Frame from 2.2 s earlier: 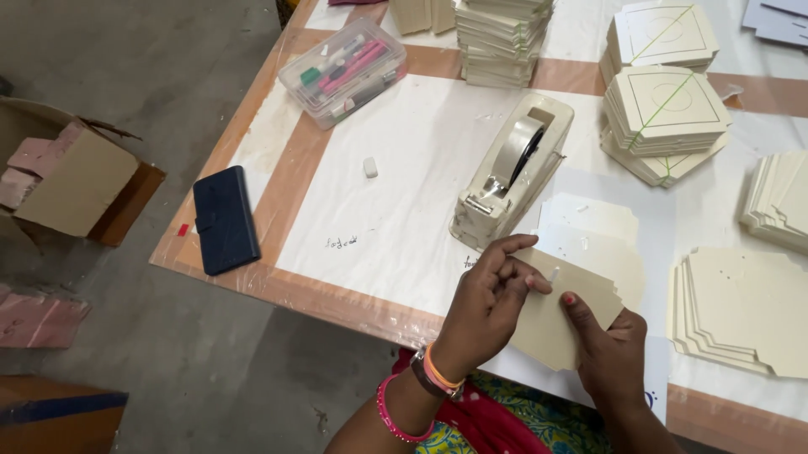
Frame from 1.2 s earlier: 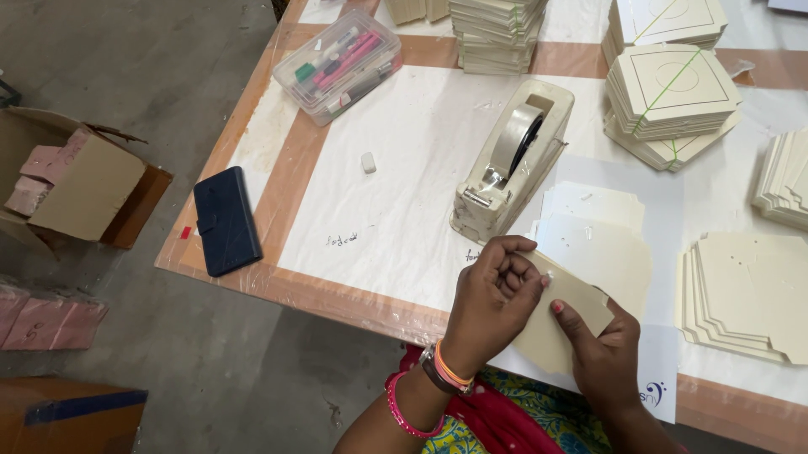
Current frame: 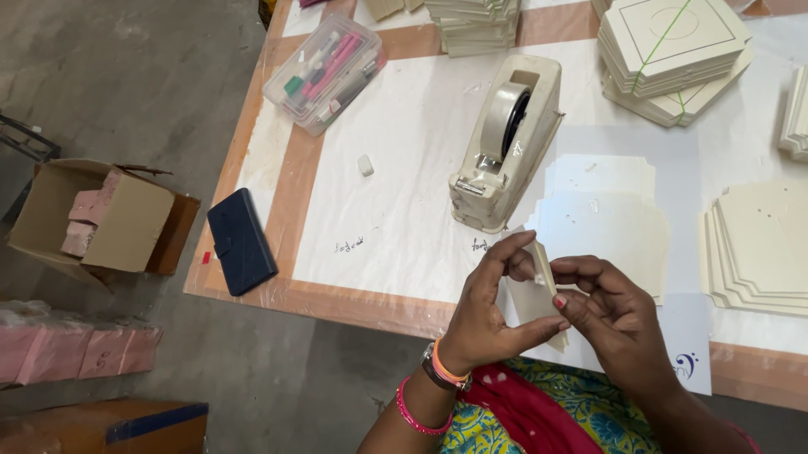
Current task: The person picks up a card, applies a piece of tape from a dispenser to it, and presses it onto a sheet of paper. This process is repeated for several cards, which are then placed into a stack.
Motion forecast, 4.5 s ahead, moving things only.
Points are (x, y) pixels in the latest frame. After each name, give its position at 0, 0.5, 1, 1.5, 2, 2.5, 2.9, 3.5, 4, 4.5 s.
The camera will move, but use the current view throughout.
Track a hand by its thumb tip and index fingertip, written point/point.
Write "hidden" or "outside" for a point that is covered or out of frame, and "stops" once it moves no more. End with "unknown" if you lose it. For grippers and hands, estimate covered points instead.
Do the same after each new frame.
cream card with white ribbon loop: (543, 288) (541, 275) (534, 274) (528, 273) stops
left hand: (564, 329)/(530, 237) (547, 314)/(522, 222) (539, 304)/(521, 226) (520, 280)/(516, 254) (524, 283)/(522, 266) (523, 279)/(520, 273) (519, 276)/(515, 273) (518, 283)/(518, 275) (518, 279)/(515, 276) (516, 275)/(516, 275)
right hand: (563, 300)/(555, 268) (555, 283)/(547, 259) (548, 280)/(550, 268) (547, 274)/(550, 265) (540, 277)/(543, 262) stops

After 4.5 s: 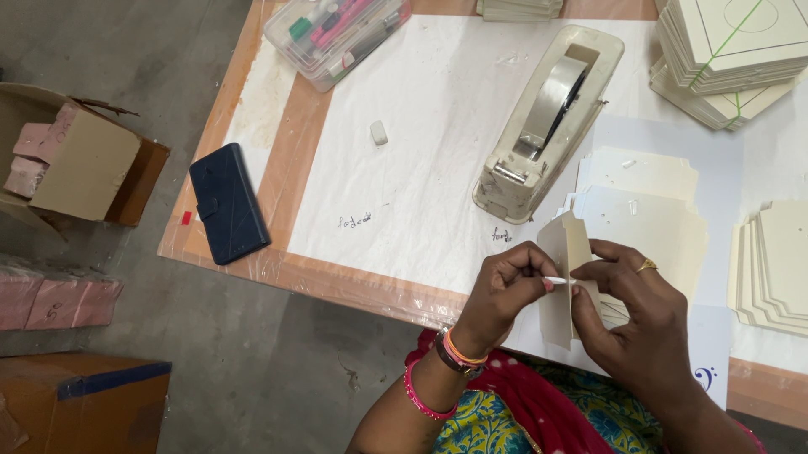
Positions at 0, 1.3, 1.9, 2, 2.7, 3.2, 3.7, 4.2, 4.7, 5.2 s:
cream card with white ribbon loop: (558, 282) (571, 285) (573, 284) (576, 284) (613, 306) (625, 310) (621, 315) (608, 312) stops
left hand: (548, 282)/(548, 281) (565, 287)/(565, 284) (569, 290)/(567, 283) (569, 291)/(569, 283) (598, 301)/(594, 249) (620, 307)/(599, 261) (617, 307)/(607, 271) (629, 322)/(624, 288) (631, 336)/(633, 297) (627, 315)/(619, 279)
right hand: (577, 287)/(581, 278) (589, 294)/(588, 279) (594, 290)/(594, 275) (588, 300)/(600, 264) (635, 303)/(621, 289) (638, 314)/(628, 296) (642, 309)/(620, 294) (628, 305)/(618, 294) (644, 303)/(632, 290) (646, 301)/(618, 289)

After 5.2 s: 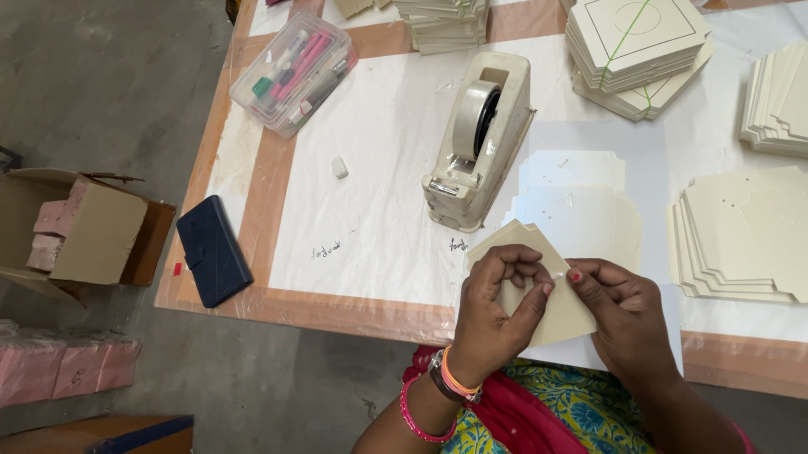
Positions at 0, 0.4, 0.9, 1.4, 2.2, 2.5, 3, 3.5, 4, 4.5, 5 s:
cream card with white ribbon loop: (543, 284) (538, 282) (528, 278) (532, 282) (537, 293) (543, 298) (546, 309) (558, 286) (571, 280) (602, 267) (670, 205)
cream card with notched corners: hidden hidden hidden hidden hidden hidden hidden hidden hidden (499, 349) (483, 344)
left hand: (549, 287)/(537, 256) (545, 281)/(533, 256) (543, 282)/(536, 256) (548, 279)/(529, 253) (545, 271)/(494, 218) (530, 265)/(503, 226) (542, 270)/(515, 243) (537, 257)/(521, 233) (535, 269)/(513, 223) (473, 280)/(472, 276) (459, 278)/(463, 271)
right hand: (579, 275)/(557, 268) (558, 293)/(553, 270) (561, 285)/(556, 271) (562, 279)/(560, 265) (575, 268)/(559, 262) (559, 282)/(556, 266) (554, 288)/(555, 272) (583, 274)/(576, 259) (587, 272)/(585, 262) (632, 271)/(631, 269) (693, 234)/(700, 203)

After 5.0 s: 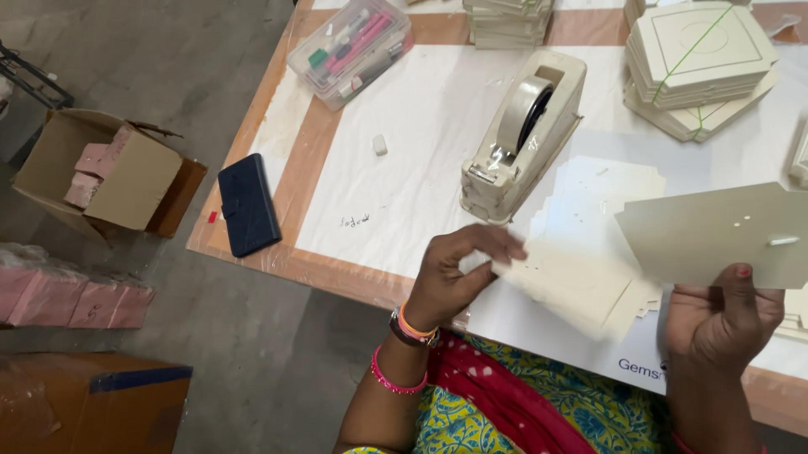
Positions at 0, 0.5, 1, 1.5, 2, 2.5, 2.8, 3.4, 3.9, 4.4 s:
cream card with white ribbon loop: (717, 236) (740, 252) (744, 253) (728, 255) (656, 268) (482, 272) (478, 282) (484, 282) (537, 240) (551, 224)
cream card with notched corners: (568, 280) (557, 305) (626, 258) (612, 258) (554, 245) stops
piece of clear tape: hidden hidden hidden hidden hidden hidden (498, 168) (488, 183) (461, 179) (523, 212)
left hand: (497, 270)/(504, 263) (515, 265)/(512, 233) (586, 250)/(584, 210) (626, 312)/(614, 232) (531, 227)/(535, 216) (486, 165)/(478, 173) (489, 164)/(487, 163) (480, 183)/(467, 163) (463, 191)/(469, 167) (506, 218)/(501, 171)
right hand: (736, 266)/(747, 239) (759, 280)/(783, 256) (778, 284)/outside (768, 280)/(793, 247) (697, 271)/(689, 247) (494, 265)/(480, 247) (490, 271)/(475, 252) (494, 269)/(479, 248) (562, 236)/(564, 218) (576, 221)/(573, 205)

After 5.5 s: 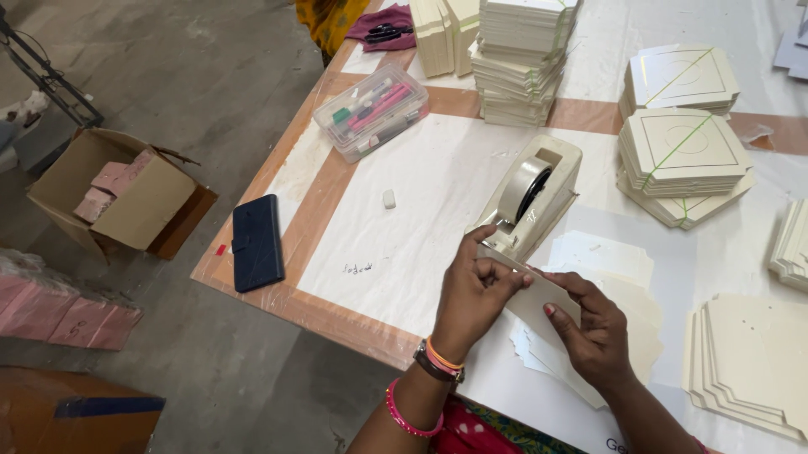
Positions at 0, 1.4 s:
cream card with white ribbon loop: (540, 303) (574, 294)
left hand: (525, 276)/(494, 227) (576, 262)/(535, 246)
right hand: (548, 309)/(546, 279) (594, 279)/(603, 256)

